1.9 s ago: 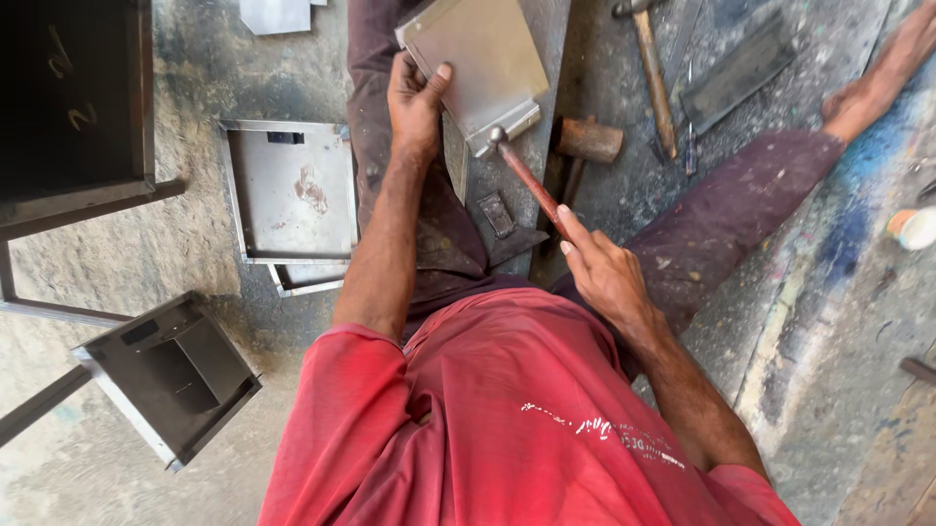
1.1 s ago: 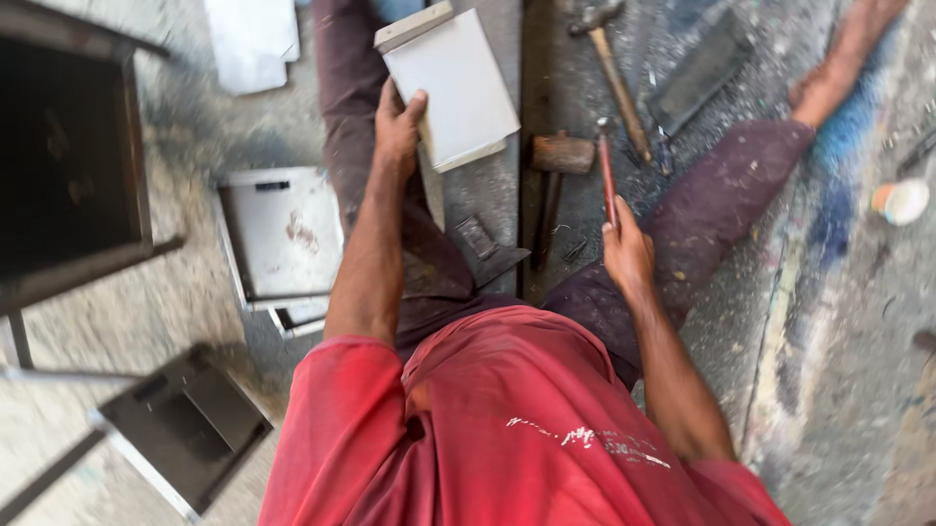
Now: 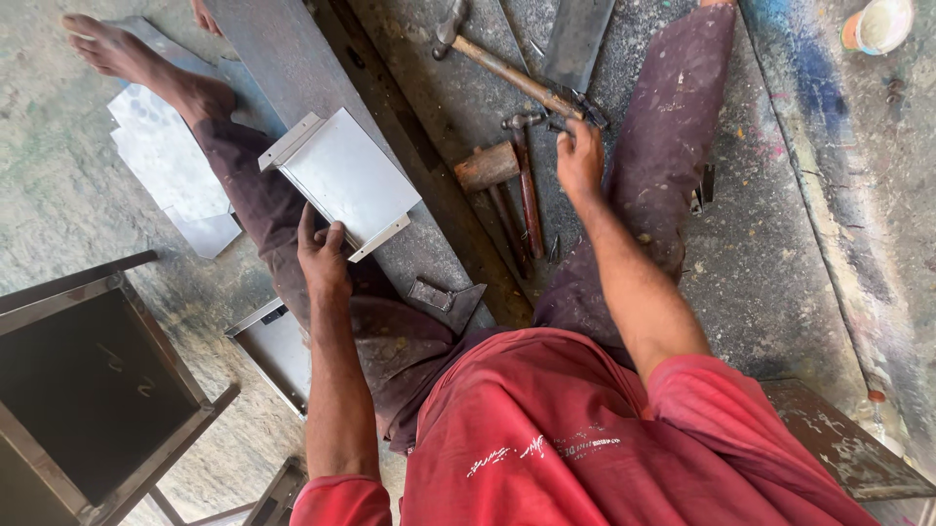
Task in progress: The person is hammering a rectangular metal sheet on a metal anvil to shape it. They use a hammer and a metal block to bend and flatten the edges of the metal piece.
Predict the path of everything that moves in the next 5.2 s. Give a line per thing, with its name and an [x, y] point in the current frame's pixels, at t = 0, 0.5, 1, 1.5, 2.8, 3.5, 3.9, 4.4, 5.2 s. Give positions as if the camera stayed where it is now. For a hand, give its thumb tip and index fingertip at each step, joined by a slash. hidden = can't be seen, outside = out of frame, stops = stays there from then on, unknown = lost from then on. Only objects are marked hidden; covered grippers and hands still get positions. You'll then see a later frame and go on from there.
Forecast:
folded rectangular metal sheet: [344, 181] [343, 186] [346, 177] [341, 179] [356, 174] [366, 193] [364, 194] [368, 198] [311, 186]
long flat steel strip: [512, 32] outside [410, 70] [431, 109] [411, 180] [423, 204] [420, 202] [422, 238] [422, 238]
wide dark steel chisel: [446, 301] [446, 301] [446, 301] [446, 301] [446, 301] [446, 301] [446, 301] [455, 296] [406, 312]
left hand: [340, 226]/[309, 206] [323, 221]/[328, 207] [337, 211]/[333, 191] [333, 216]/[332, 195] [342, 205]/[343, 190] [350, 204]/[341, 199] [352, 207]/[343, 201] [350, 209]/[341, 204] [411, 319]/[419, 284]
right hand: [557, 121]/[565, 103] [523, 68]/[560, 37] [455, 96]/[456, 77] [447, 223]/[452, 222] [449, 261]/[450, 223] [451, 267]/[449, 228] [452, 272]/[452, 234] [486, 293]/[495, 281] [461, 270]/[449, 277]

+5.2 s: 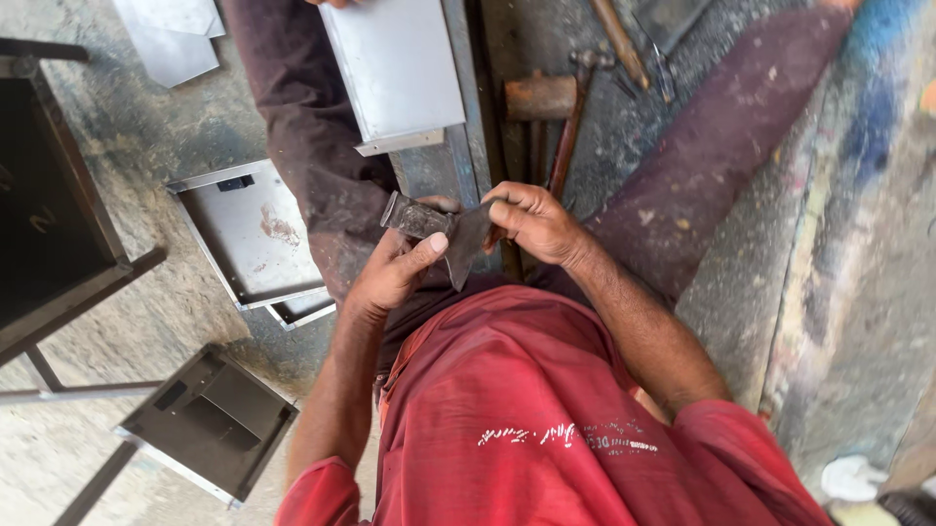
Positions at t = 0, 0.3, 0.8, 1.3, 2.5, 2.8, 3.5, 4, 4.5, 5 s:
large ball-peen hammer with light wooden handle: [620, 41] outside outside [602, 24] [587, 131] [584, 127] stops
wide dark steel chisel: [442, 231] [364, 120] [385, 9] [391, 12] [402, 39] stops
left hand: [443, 239]/[451, 204] [398, 152]/[378, 105] [432, 56]/[407, 8] [434, 53]/[410, 6] [438, 53]/[418, 36] [442, 54]/[421, 44] stops
right hand: [499, 203]/[482, 206] [584, 49]/[587, 43] [599, 37]/outside [596, 53]/[601, 40] [590, 189]/[596, 180] [588, 188]/[594, 178] [589, 188]/[596, 167] stops

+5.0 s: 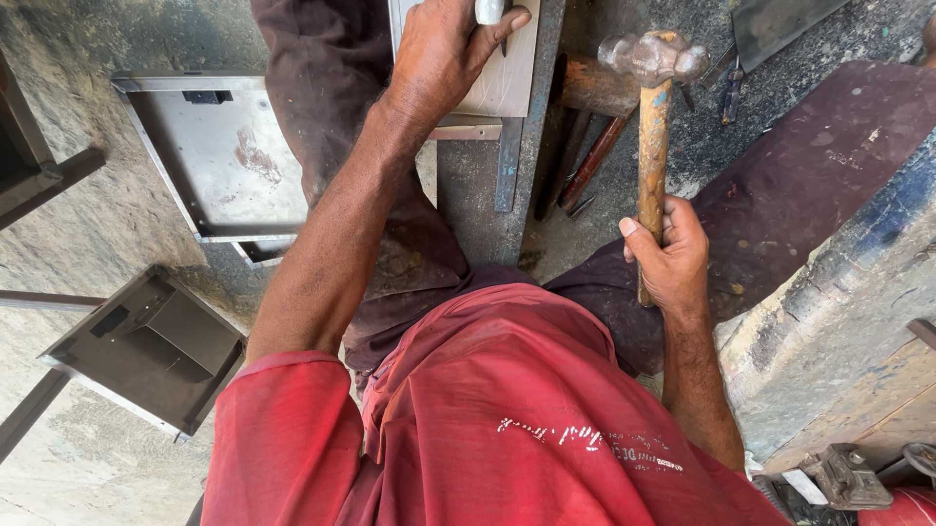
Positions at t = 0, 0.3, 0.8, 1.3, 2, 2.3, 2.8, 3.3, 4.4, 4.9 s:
large ball-peen hammer with light wooden handle: [652, 158] [653, 157] [652, 157] [698, 169] [927, 382] [838, 88] outside [570, 82] [564, 218] [554, 222]
wide dark steel chisel: [493, 16] [494, 14] [494, 15] [499, 13] outside outside outside outside [464, 47] [465, 51]
left hand: [519, 23]/[495, 4] [519, 23]/[496, 1] [519, 20]/outside [518, 21]/[496, 7] outside outside outside outside [495, 82]/[487, 27] [495, 86]/[487, 32]
right hand: [627, 223]/[640, 202] [628, 223]/[640, 202] [628, 222]/[640, 203] [649, 231]/[667, 207] outside [777, 207]/[843, 132] [825, 271]/outside [599, 162]/[627, 86] [567, 267]/[579, 224] [559, 271]/[567, 229]

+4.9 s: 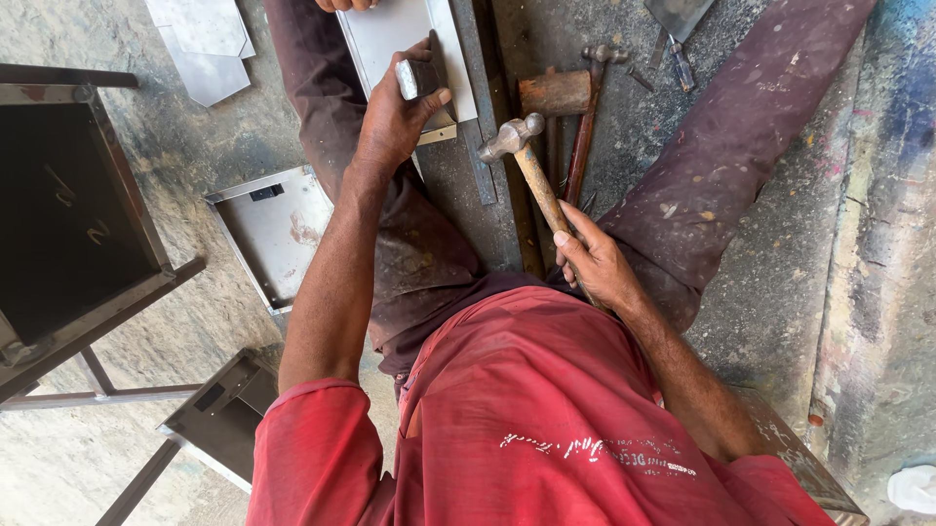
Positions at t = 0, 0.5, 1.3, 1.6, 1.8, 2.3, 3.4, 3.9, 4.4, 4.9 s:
large ball-peen hammer with light wooden handle: [543, 197] [546, 191] [784, 120] [542, 102] [582, 149] [609, 120] [577, 18] [497, 29] [489, 38] [694, 216]
wide dark steel chisel: [420, 77] [419, 75] [430, 56] [431, 61] [431, 61] [432, 59] [416, 19] outside outside [507, 152]
left hand: [450, 95]/[433, 60] [453, 95]/[433, 58] [463, 68]/[438, 33] [464, 70]/[443, 32] [464, 71]/[439, 35] [463, 72]/[438, 44] [454, 29]/outside [454, 1]/outside outside [510, 141]/[503, 127]
right hand: [559, 238]/[560, 203] [562, 232]/[563, 199] [630, 203]/[633, 173] [566, 162]/[572, 103] [587, 190]/[600, 142] [628, 212]/[645, 144] [607, 117]/[622, 25] [525, 85]/[529, 10] [521, 93]/[520, 28] [677, 246]/[701, 210]

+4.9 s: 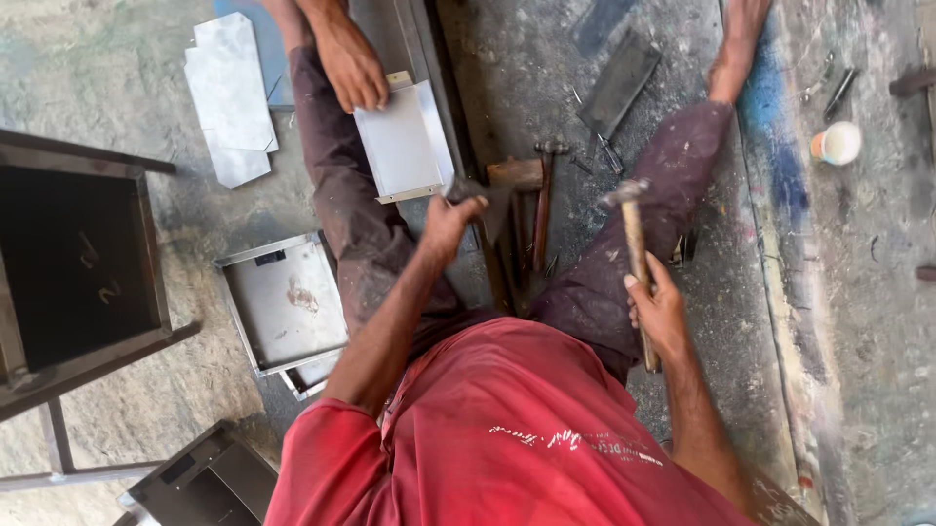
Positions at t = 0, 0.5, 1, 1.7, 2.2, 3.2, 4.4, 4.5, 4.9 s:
folded rectangular metal sheet: [404, 140] [404, 140] [401, 137] [413, 157] [387, 157] [392, 156] [429, 165] stops
large ball-peen hammer with light wooden handle: [638, 260] [643, 251] [644, 253] [646, 253] [620, 247] [487, 186] [600, 249] [604, 252] [613, 259]
wide dark steel chisel: [480, 203] [467, 275] stops
left hand: [483, 202]/[477, 193] [469, 265]/[466, 265] [423, 206]/[427, 184] [383, 175]/[361, 176] [363, 176]/[349, 164] [382, 175]/[369, 158] [409, 178]/[389, 172] [400, 183]/[378, 183] [487, 188]/[480, 170]
right hand: [628, 284]/[643, 256] [634, 279]/[645, 251] [633, 278]/[647, 250] [635, 276]/[650, 248] [614, 279]/[630, 245] [509, 218]/[507, 180] [604, 276]/[610, 246] [607, 277]/[613, 248] [613, 281]/[623, 254]

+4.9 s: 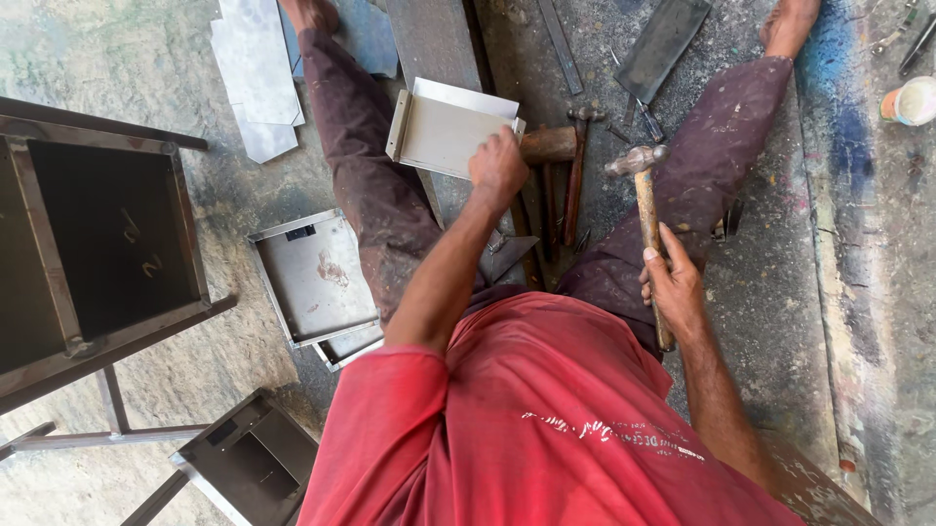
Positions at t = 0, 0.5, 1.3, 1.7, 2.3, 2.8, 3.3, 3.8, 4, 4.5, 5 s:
folded rectangular metal sheet: [453, 131] [463, 103] [465, 114] [462, 110] [463, 111] [453, 109] [447, 102] [456, 102] stops
large ball-peen hammer with light wooden handle: [648, 229] [631, 225] [518, 96] [514, 77] [506, 125] [537, 153] [510, 168] [521, 80] [483, 100] [479, 61] [503, 89]
left hand: [515, 157]/[508, 138] [484, 171]/[475, 164] [484, 180]/[479, 170] [479, 182]/[478, 156] [480, 180]/[477, 173] [476, 173]/[472, 144] [476, 174]/[475, 150] [474, 170]/[474, 143] [477, 170]/[473, 142] [480, 166]/[476, 146] [481, 168]/[477, 151]
right hand: [648, 253]/[659, 224] [632, 251]/[642, 219] [544, 144]/[546, 95] [538, 125]/[540, 75] [544, 168]/[545, 117] [560, 199]/[560, 151] [551, 205]/[550, 162] [545, 140]/[551, 87] [521, 131]/[521, 77] [507, 101]/[504, 48] [539, 144]/[537, 96]

